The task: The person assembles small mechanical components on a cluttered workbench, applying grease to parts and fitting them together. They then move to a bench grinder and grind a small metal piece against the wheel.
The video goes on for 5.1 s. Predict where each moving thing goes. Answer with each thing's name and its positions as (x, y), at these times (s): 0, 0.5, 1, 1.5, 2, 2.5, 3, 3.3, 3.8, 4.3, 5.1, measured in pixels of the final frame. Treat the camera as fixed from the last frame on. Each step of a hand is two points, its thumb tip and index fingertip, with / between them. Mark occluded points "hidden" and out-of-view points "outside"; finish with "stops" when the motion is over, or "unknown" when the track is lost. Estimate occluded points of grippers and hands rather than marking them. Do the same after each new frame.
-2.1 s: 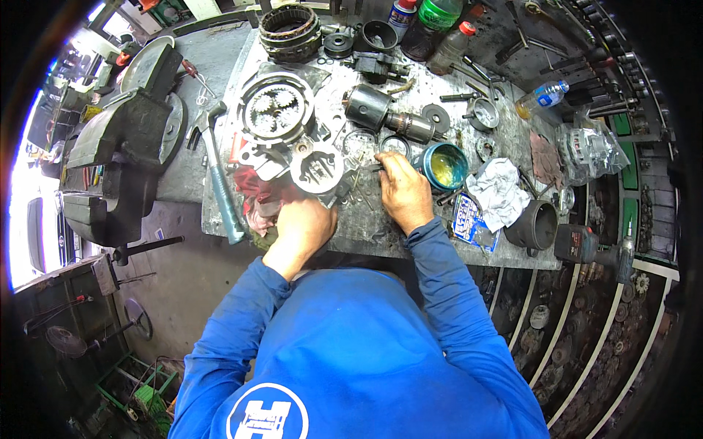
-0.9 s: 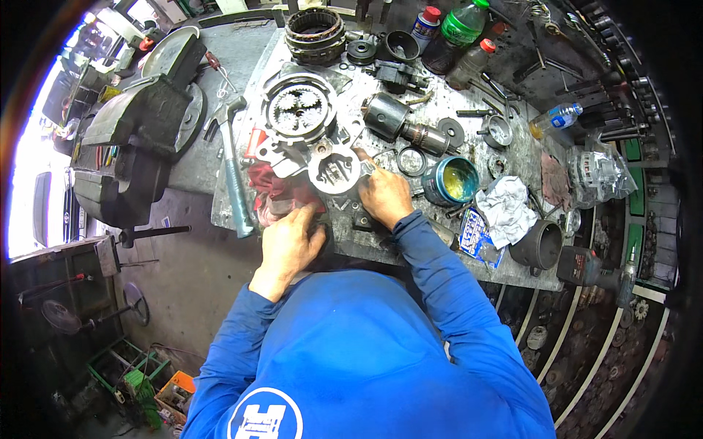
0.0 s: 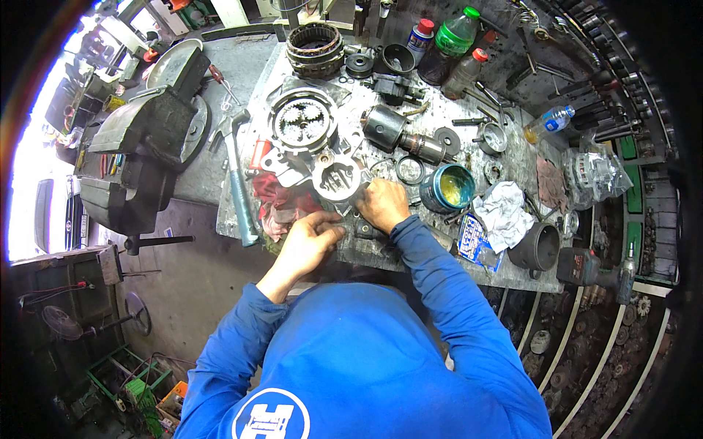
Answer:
left hand: (339, 232)/(337, 221) (325, 217)/(332, 215) (333, 215)/(341, 213) (332, 213)/(340, 213) (342, 214)/(351, 214) (342, 205)/(361, 213) (387, 188)/(432, 202) (389, 177)/(444, 193) (376, 171)/(435, 188) (367, 181)/(423, 194) (298, 231)/(323, 221)
right hand: (361, 198)/(358, 171) (356, 200)/(363, 191) (366, 198)/(359, 178) (371, 202)/(364, 182) (366, 200)/(363, 180) (375, 202)/(380, 164) (409, 228)/(431, 176) (354, 223)/(387, 151) (434, 211)/(441, 169) (392, 237)/(385, 193) (329, 143)/(301, 71)

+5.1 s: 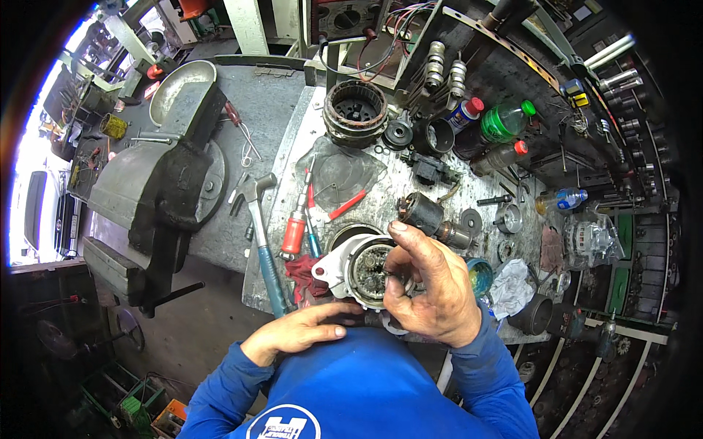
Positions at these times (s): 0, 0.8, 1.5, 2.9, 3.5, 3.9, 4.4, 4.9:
dark gray flat ring: (436, 254) (436, 254) (436, 254) (434, 248) (470, 322) (443, 332) (395, 258) (385, 258)
left hand: (347, 333)/(361, 312) (323, 319)/(330, 305) (352, 326)/(341, 313) (424, 266)/(418, 264) (454, 332)/(456, 322) (390, 367)/(396, 341) (314, 336)/(314, 313) (330, 300)/(328, 281)
right hand: (397, 281)/(390, 222) (456, 274)/(482, 230) (510, 291)/(509, 277) (485, 295)/(487, 285) (480, 316)/(479, 293) (457, 329)/(458, 307) (422, 245)/(423, 231) (420, 249)/(423, 230)

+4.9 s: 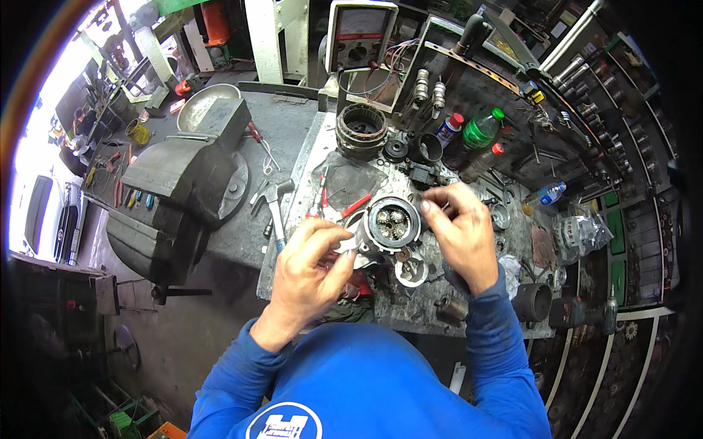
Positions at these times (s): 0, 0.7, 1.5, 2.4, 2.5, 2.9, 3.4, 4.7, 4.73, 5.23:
left hand: (350, 254)/(349, 235) (374, 206)/(370, 199) (377, 202)/(371, 198) (369, 259)/(377, 237) (370, 259)/(379, 238) (368, 258)/(371, 238) (364, 259)/(371, 240) (371, 247)/(373, 229) (368, 246)/(370, 225) (314, 298)/(305, 277)
right hand: (420, 210)/(421, 198) (405, 243)/(406, 210) (411, 246)/(416, 223) (408, 250)/(413, 236) (409, 250)/(412, 236) (404, 253)/(403, 240) (406, 254)/(399, 241) (506, 268)/(509, 262) (509, 269)/(512, 263) (403, 307)/(404, 298)

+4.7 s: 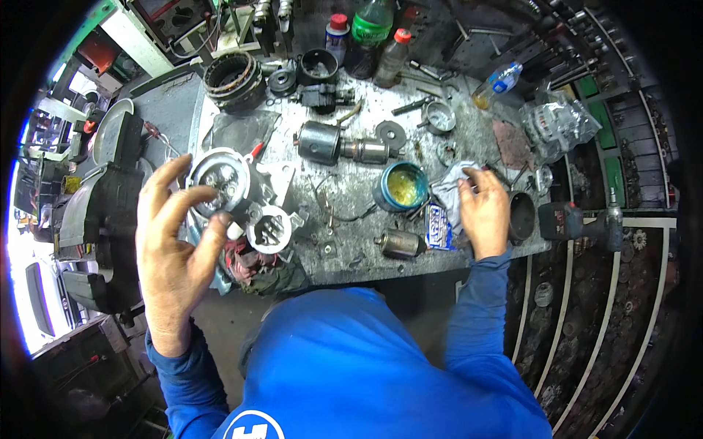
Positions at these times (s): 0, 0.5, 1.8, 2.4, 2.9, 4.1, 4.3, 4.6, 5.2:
small dark rubber block: (328, 248) (328, 248) (336, 244) (330, 267) (295, 213) (241, 208) (243, 200) (249, 200) (270, 199)
left hand: (213, 222)/(204, 198) (221, 281)/(203, 263) (311, 278)/(306, 258) (324, 298)/(323, 275) (244, 213)/(229, 202) (233, 211)/(222, 192) (232, 210)/(222, 194) (232, 213)/(226, 196) (231, 208)/(190, 169)
right hand: (460, 182)/(464, 174) (339, 256)/(337, 245) (347, 256)/(342, 224) (342, 266)/(339, 245) (316, 214)/(314, 187) (294, 206)/(246, 198) (290, 202)/(249, 199) (285, 207)/(249, 202) (284, 186)/(297, 149)

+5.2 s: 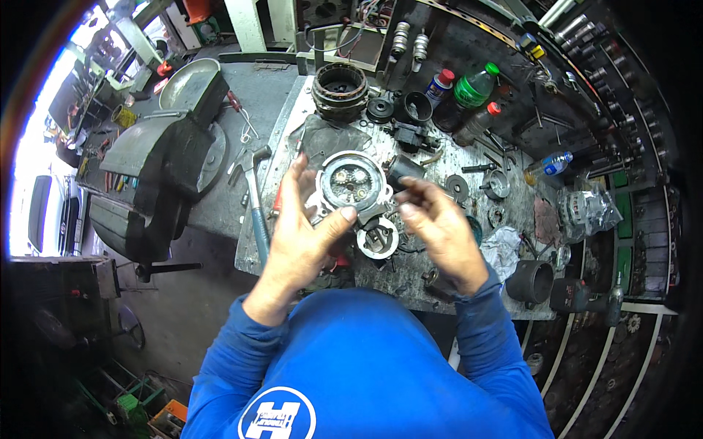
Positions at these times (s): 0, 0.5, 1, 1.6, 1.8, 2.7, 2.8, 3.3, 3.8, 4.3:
dark gray flat ring: (351, 182) (352, 183) (352, 182) (351, 179) (350, 178) (329, 177) (325, 177) (337, 173) (333, 173) (328, 172)
left hand: (354, 207)/(304, 155) (367, 218)/(324, 166) (347, 203)/(321, 158) (337, 205)/(317, 167) (337, 214)/(327, 189) (350, 224)/(330, 189) (351, 223)/(332, 188) (334, 222)/(324, 191) (334, 225)/(331, 200) (335, 225)/(332, 204)
right hand: (396, 205)/(403, 178) (374, 210)/(373, 190) (383, 195)/(377, 183) (390, 218)/(386, 191) (381, 225)/(378, 197) (359, 189)/(340, 167) (358, 193)/(339, 168) (360, 209)/(349, 192) (353, 206)/(357, 198) (352, 207)/(360, 202)

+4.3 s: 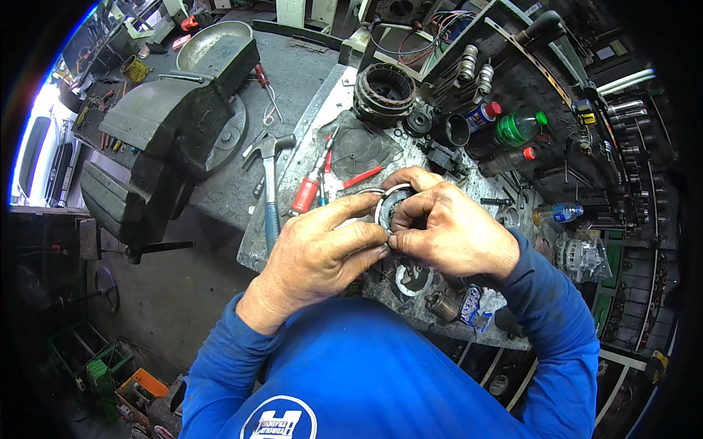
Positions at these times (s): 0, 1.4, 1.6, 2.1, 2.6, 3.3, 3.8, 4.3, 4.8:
silver starter motor housing with planetary gears: (398, 222) (392, 226) (390, 224) (383, 226) (384, 227) (382, 228) (395, 227) stops
left hand: (376, 255)/(381, 235) (378, 256)/(383, 240) (379, 253)/(377, 229) (389, 260)/(356, 200) (391, 262)/(354, 194) (387, 265)/(346, 195) (384, 275)/(366, 212) (404, 282)/(378, 216) (392, 282)/(375, 221)
right hand: (399, 241)/(404, 234) (402, 243)/(401, 230) (397, 238)/(399, 226) (390, 230)/(398, 231) (395, 236)/(404, 234) (400, 244)/(408, 238) (414, 235)/(415, 213) (400, 248)/(403, 200) (408, 261)/(429, 208)

